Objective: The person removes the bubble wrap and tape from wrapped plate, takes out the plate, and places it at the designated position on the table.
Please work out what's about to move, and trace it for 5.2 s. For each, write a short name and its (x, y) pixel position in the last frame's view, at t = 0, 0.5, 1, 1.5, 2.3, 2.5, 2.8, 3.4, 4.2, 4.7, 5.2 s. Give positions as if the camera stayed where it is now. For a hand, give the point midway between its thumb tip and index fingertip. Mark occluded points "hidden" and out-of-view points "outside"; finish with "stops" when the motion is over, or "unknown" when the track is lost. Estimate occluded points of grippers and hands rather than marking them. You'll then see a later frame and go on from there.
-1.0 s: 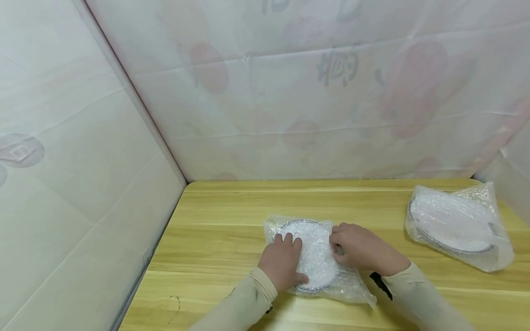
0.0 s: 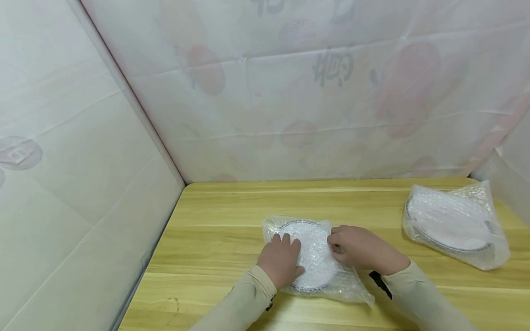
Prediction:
left hand: (306, 263) (306, 263) (306, 262) (307, 262) (306, 262) (306, 262) (310, 261) (325, 261) (317, 257) (316, 256) (315, 263)
right hand: (345, 254) (345, 255) (347, 255) (348, 257) (345, 261) (344, 261) (343, 262) (344, 259) (344, 246) (336, 258) (341, 269)

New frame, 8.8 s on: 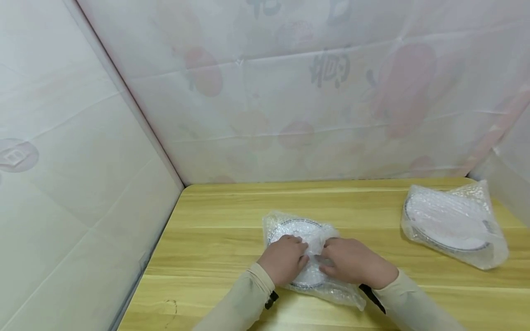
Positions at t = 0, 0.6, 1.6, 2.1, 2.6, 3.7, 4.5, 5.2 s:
bubble wrap sheet: (313, 258) (310, 259) (296, 258) (292, 257) (291, 257) (296, 255) (292, 253) (292, 252)
left hand: (316, 253) (308, 247) (252, 234) (234, 240) (232, 252) (296, 257) stops
right hand: (330, 270) (326, 267) (327, 266) (327, 266) (326, 266) (325, 266) (324, 256) (317, 268)

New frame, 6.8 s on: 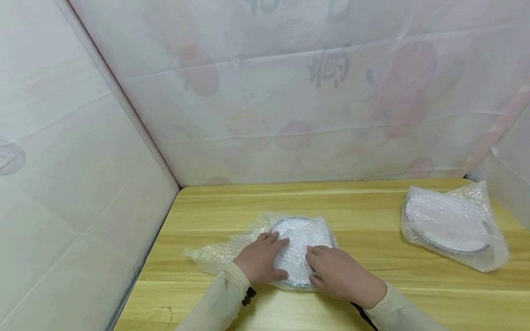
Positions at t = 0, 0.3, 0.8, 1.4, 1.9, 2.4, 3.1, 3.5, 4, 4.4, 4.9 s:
right hand: (320, 274) (320, 274) (320, 271) (321, 270) (320, 270) (323, 267) (325, 265) (328, 261) (323, 261) (299, 297) (299, 280)

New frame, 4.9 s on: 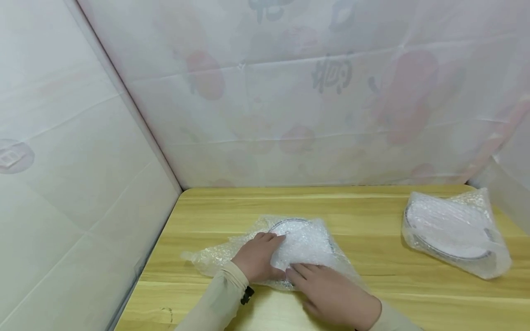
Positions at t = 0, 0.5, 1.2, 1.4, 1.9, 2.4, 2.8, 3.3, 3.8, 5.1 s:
right hand: (300, 283) (305, 276) (295, 283) (300, 274) (328, 261) (343, 256) (352, 246) (348, 254) (350, 255) (339, 248)

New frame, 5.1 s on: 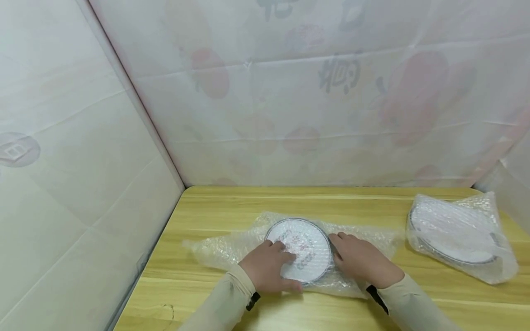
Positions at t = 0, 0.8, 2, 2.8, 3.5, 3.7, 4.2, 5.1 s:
bubble wrap sheet: (299, 254) (300, 251) (300, 251) (300, 251) (299, 251) (299, 251) (301, 251) (312, 253)
left hand: (308, 275) (299, 256) (300, 260) (299, 259) (295, 254) (295, 257) (293, 260) (292, 250)
right hand: (340, 249) (335, 273) (334, 273) (335, 273) (328, 286) (322, 310) (327, 281) (327, 273)

